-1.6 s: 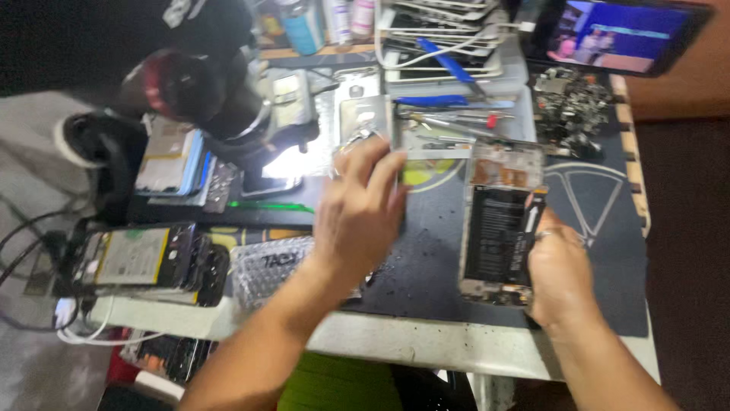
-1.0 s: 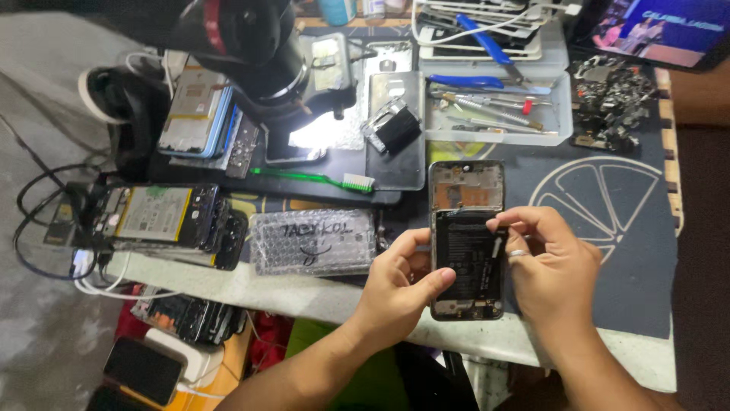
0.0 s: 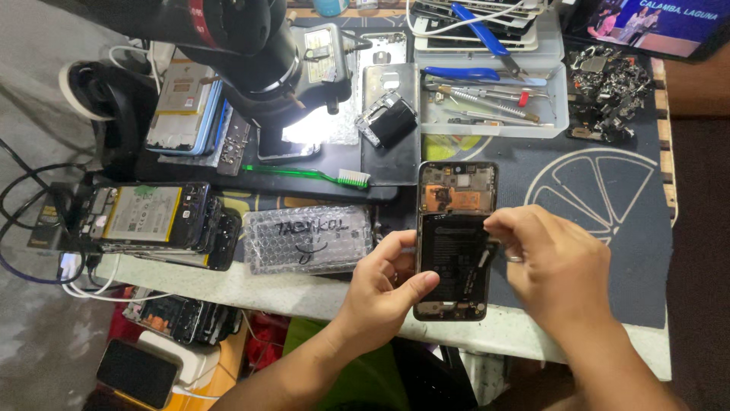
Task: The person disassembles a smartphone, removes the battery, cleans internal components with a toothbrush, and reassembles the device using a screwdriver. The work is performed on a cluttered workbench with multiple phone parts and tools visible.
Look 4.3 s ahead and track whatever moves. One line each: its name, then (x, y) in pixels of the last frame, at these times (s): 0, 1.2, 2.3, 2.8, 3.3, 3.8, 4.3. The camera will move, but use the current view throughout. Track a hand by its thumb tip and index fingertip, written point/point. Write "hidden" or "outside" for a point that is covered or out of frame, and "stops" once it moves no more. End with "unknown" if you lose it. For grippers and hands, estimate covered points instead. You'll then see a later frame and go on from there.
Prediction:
opened smartphone with black battery: (455, 241) (495, 195) (494, 197) (490, 201) (480, 210) (458, 229) (458, 236)
left hand: (435, 279)/(436, 243) (442, 251)/(441, 209) (448, 224)/(449, 219) (428, 229)/(433, 203) (468, 263)/(464, 251) (457, 218)/(453, 202) (447, 169)/(439, 160)
right hand: (508, 239)/(498, 220) (506, 210)/(495, 192) (479, 241)/(491, 183) (482, 239)/(489, 187) (475, 262)/(475, 196) (461, 297)/(460, 204) (454, 266)/(453, 215)

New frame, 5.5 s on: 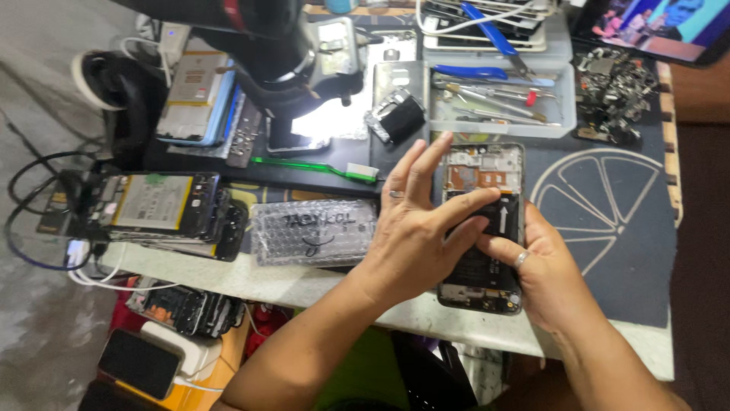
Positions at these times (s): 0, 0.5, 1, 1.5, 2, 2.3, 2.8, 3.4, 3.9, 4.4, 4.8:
opened smartphone with black battery: (481, 228) (452, 248) (508, 204) (539, 198) (538, 203) (522, 210) (546, 209) (549, 216) (518, 232) (502, 239) (496, 245)
black motherboard cover with graphite film: (396, 118) (396, 118) (396, 118) (409, 108) (407, 104) (477, 114) (449, 123) (457, 160) (495, 193) (501, 201) (501, 195)
left hand: (481, 225)/(494, 194) (457, 214)/(451, 203) (403, 195)/(389, 195) (412, 145)/(403, 115) (399, 129)/(391, 119) (441, 128)/(439, 115) (444, 140)/(449, 130) (452, 152)/(446, 115) (476, 202)/(468, 170) (488, 207)/(484, 171) (487, 201)/(490, 162)
right hand: (484, 240)/(485, 197) (451, 257)/(447, 232) (506, 209)/(504, 193) (537, 203)/(538, 188) (535, 207)/(532, 203) (528, 212)/(520, 201) (550, 204)/(544, 182) (554, 207)/(545, 188) (526, 223)/(518, 198) (510, 239)/(501, 209) (498, 243)/(494, 212)

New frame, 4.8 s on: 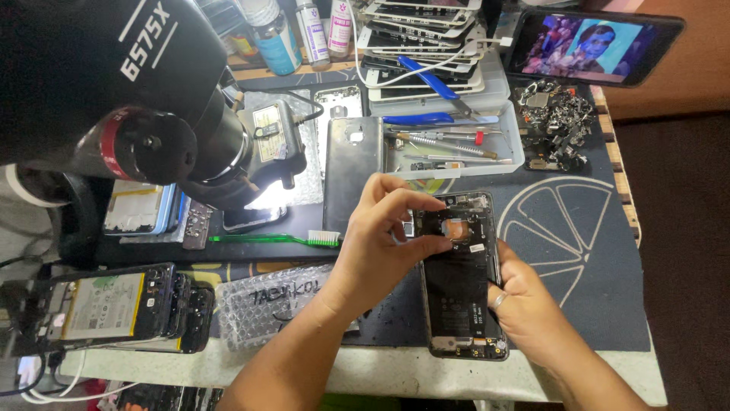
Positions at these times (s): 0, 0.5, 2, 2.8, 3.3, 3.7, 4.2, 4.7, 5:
opened smartphone with black battery: (463, 277) (461, 277) (464, 280) (468, 276) (469, 271) (471, 274) (478, 269) stops
black motherboard cover with graphite film: (453, 241) (454, 239) (455, 237) (458, 232) (461, 230) (463, 231) (473, 228) stops
left hand: (443, 244)/(438, 209) (444, 237)/(435, 203) (446, 235)/(434, 203) (450, 236)/(442, 199) (453, 240)/(444, 196) (454, 242)/(440, 197) (438, 233)/(441, 193) (440, 228)/(440, 203) (446, 236)/(444, 199)
right hand: (464, 277)/(457, 243) (466, 279)/(457, 243) (470, 272)/(454, 249) (488, 254)/(469, 236) (497, 245)/(473, 240) (503, 243)/(478, 231) (521, 236)/(495, 226) (524, 231)/(492, 223) (512, 251)/(494, 223)

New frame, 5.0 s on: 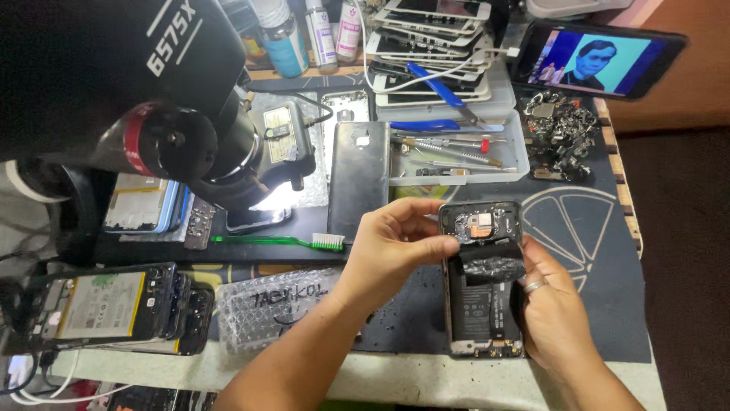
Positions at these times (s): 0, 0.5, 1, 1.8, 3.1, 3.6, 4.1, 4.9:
opened smartphone with black battery: (484, 280) (492, 293) (489, 293) (490, 298) (484, 298) (483, 290) (476, 293) (491, 309)
black motherboard cover with graphite film: (485, 236) (485, 239) (485, 239) (490, 240) (485, 256) (484, 248) (480, 252) (496, 277)
left hand: (454, 243)/(452, 207) (458, 252)/(453, 208) (459, 252)/(458, 201) (464, 258)/(468, 208) (461, 255)/(462, 213) (455, 242)/(462, 205) (459, 247)/(460, 214) (470, 259)/(467, 257)
right hand: (518, 260)/(500, 232) (522, 260)/(495, 240) (539, 249)/(508, 256) (524, 234)/(496, 236) (511, 250)/(487, 242) (531, 243)/(502, 236) (514, 247)/(484, 238) (494, 252)/(494, 249)

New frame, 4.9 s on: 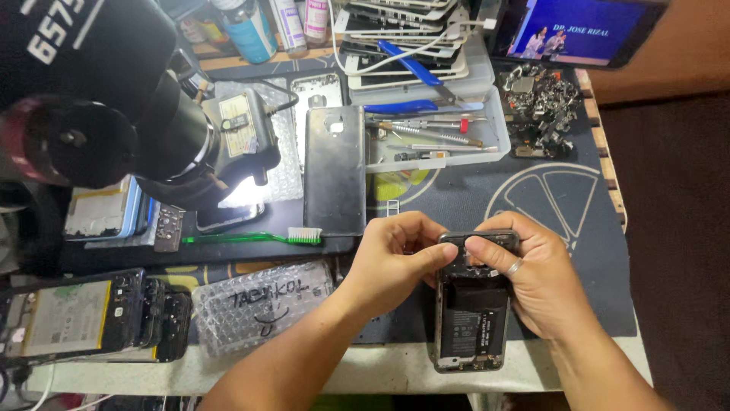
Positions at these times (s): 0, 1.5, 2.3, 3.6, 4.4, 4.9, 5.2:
opened smartphone with black battery: (473, 300) (477, 293) (473, 299) (467, 286) (467, 293) (466, 301) (474, 303)
black motherboard cover with graphite film: (477, 267) (484, 256) (480, 260) (468, 251) (469, 258) (467, 263) (474, 262)
left hand: (450, 251)/(447, 249) (456, 256)/(448, 251) (449, 268)/(443, 249) (449, 253)/(436, 251) (450, 242)/(437, 261) (448, 241)/(429, 264) (451, 242)/(438, 264)
right hand: (474, 242)/(475, 238) (480, 221)/(483, 221) (462, 246)/(484, 230) (502, 220)/(492, 232) (499, 228)/(492, 238) (485, 232)/(478, 233) (487, 229)/(482, 234)

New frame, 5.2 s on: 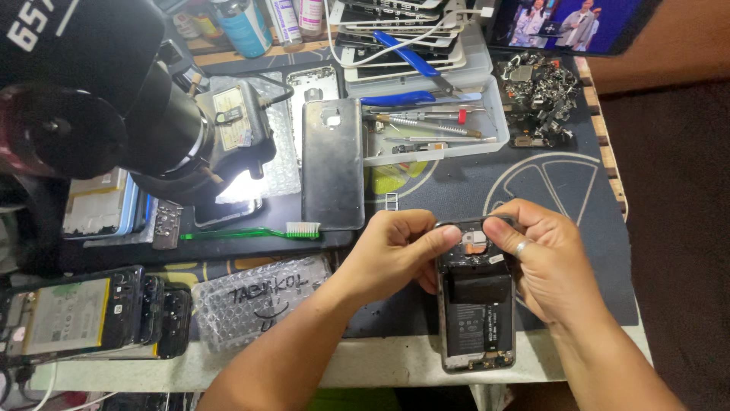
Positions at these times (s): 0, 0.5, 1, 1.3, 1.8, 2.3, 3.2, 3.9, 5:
opened smartphone with black battery: (476, 295) (461, 278) (463, 263) (460, 262) (461, 264) (462, 267) (493, 235) (462, 268) (520, 200)
black motherboard cover with graphite film: (476, 253) (456, 231) (464, 223) (461, 223) (461, 225) (462, 226) (503, 195) (465, 222) (547, 164)
gray phone back cover: (333, 163) (333, 163) (333, 163) (333, 163) (333, 163) (333, 163) (333, 163) (333, 163) (321, 142)
left hand: (452, 233)/(439, 255) (430, 203)/(421, 234) (448, 235)/(445, 226) (450, 235)/(430, 234) (455, 238)/(437, 229) (456, 239)/(441, 230) (476, 282)/(480, 260) (466, 261)/(456, 241) (350, 173)/(351, 165)
right hand: (489, 219)/(484, 224) (490, 226)/(472, 221) (496, 221)/(480, 214) (494, 228)/(477, 209) (479, 233)/(465, 208) (473, 233)/(467, 208) (510, 198)/(505, 180) (476, 235)/(470, 209) (538, 183)/(549, 158)

